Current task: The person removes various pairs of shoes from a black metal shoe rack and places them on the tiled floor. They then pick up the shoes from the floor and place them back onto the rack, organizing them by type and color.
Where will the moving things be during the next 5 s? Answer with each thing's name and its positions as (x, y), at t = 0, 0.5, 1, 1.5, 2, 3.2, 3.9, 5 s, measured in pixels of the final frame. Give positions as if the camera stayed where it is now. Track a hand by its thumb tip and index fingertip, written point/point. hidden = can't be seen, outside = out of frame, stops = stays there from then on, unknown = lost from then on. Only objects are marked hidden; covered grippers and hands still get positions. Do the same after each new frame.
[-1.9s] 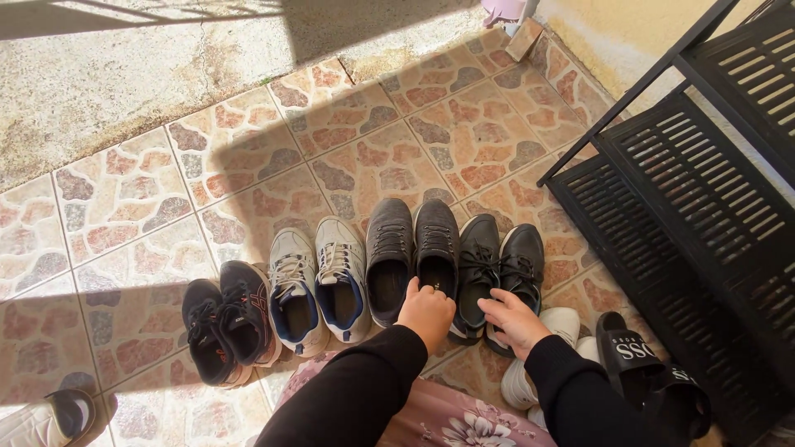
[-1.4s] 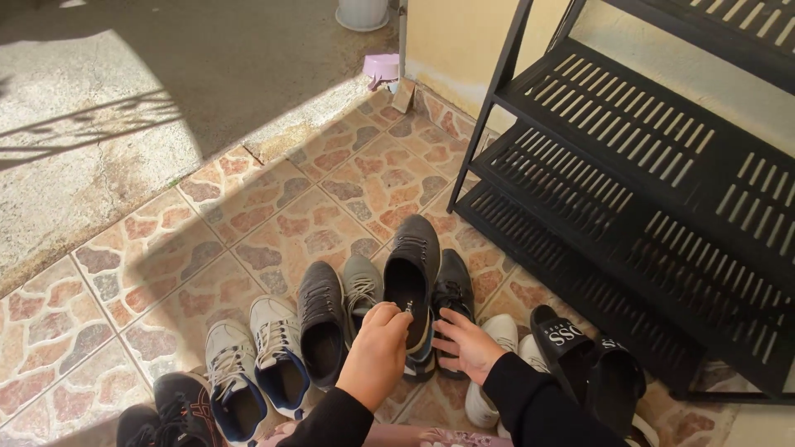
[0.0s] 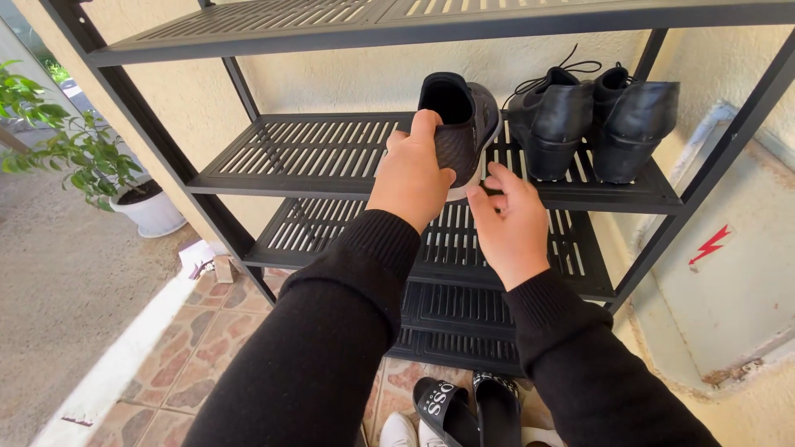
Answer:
gray knit slip-on sneaker with white sole: outside outside outside outside outside outside outside (288, 155)
left hand: (451, 176)/(436, 120) (464, 163)/(460, 112) (423, 196)/(405, 125) (213, 313)/(165, 255) outside outside outside (374, 174)/(328, 136)
right hand: (475, 189)/(489, 168) (472, 213)/(481, 190) (472, 218)/(482, 206) (448, 243)/(458, 240) (276, 408)/(281, 377) outside (285, 415)/(263, 426) (396, 203)/(401, 179)

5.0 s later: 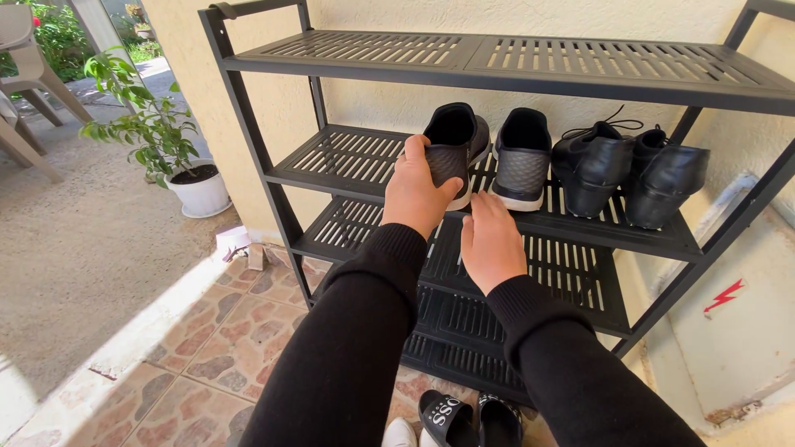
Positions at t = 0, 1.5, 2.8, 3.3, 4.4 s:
gray knit slip-on sneaker with white sole: (455, 149) hidden hidden hidden (455, 187)
dark leather lace-up sneaker: (350, 437) (350, 437) outside outside (255, 308)
left hand: (459, 184)/(424, 144) outside outside outside (307, 394)/(233, 368)

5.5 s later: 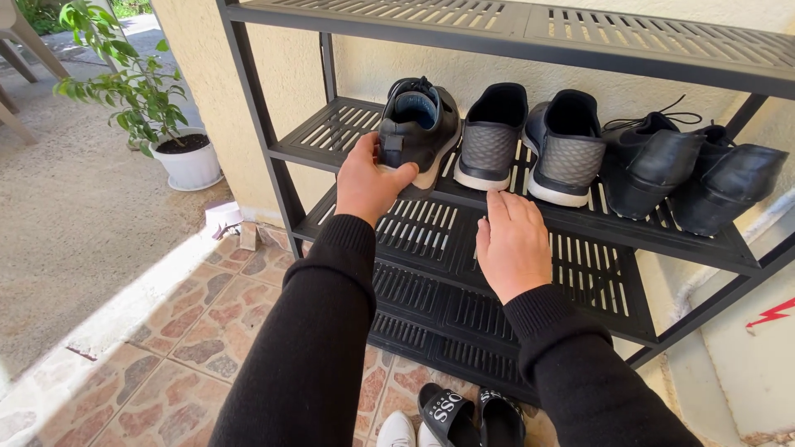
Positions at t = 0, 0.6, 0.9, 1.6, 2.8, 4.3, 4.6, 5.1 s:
dark leather lace-up sneaker: (419, 128) (419, 126) (382, 138) stops
dark leather lace-up sneaker: hidden hidden hidden (282, 446) (253, 434) (112, 52) (207, 54) (264, 51)
left hand: (410, 167)/(376, 134) (413, 164)/(377, 131) (381, 179)/(341, 151) (305, 439)/(292, 418) outside (151, 268)/(125, 231) (241, 222)/(222, 197) (309, 187)/(295, 167)
right hand: (483, 221)/(493, 190) (477, 228)/(486, 199) (478, 231)/(486, 199) (442, 292)/(456, 261) outside (223, 242)/(246, 253) (281, 202)/(291, 216) (331, 204)/(328, 208)

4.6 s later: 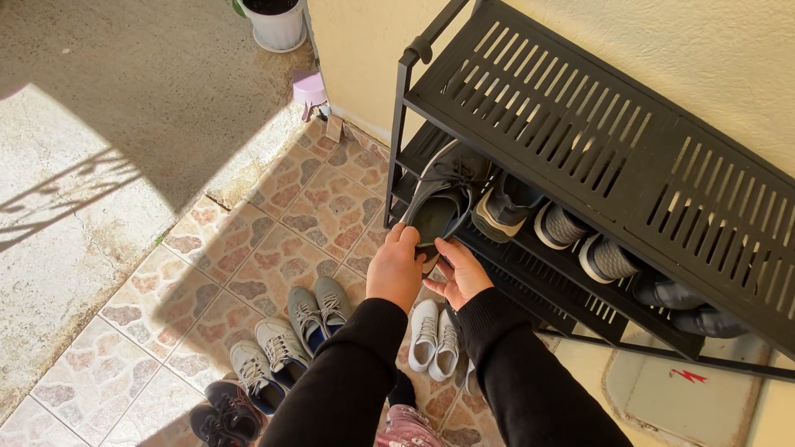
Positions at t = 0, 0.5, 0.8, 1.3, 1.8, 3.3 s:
dark leather lace-up sneaker: (443, 199) (469, 174) (480, 170) (468, 150) (468, 150) hidden
left hand: (421, 260)/(413, 244) (451, 220)/(444, 202) (462, 203)/(458, 183) (456, 217)/(443, 175) (336, 397)/(331, 369) (353, 367)/(349, 353)
right hand: (440, 242)/(436, 237) (461, 229)/(454, 221) (470, 214)/(461, 210) (469, 221)/(463, 214) (444, 334)/(440, 327) (375, 357)/(381, 352)

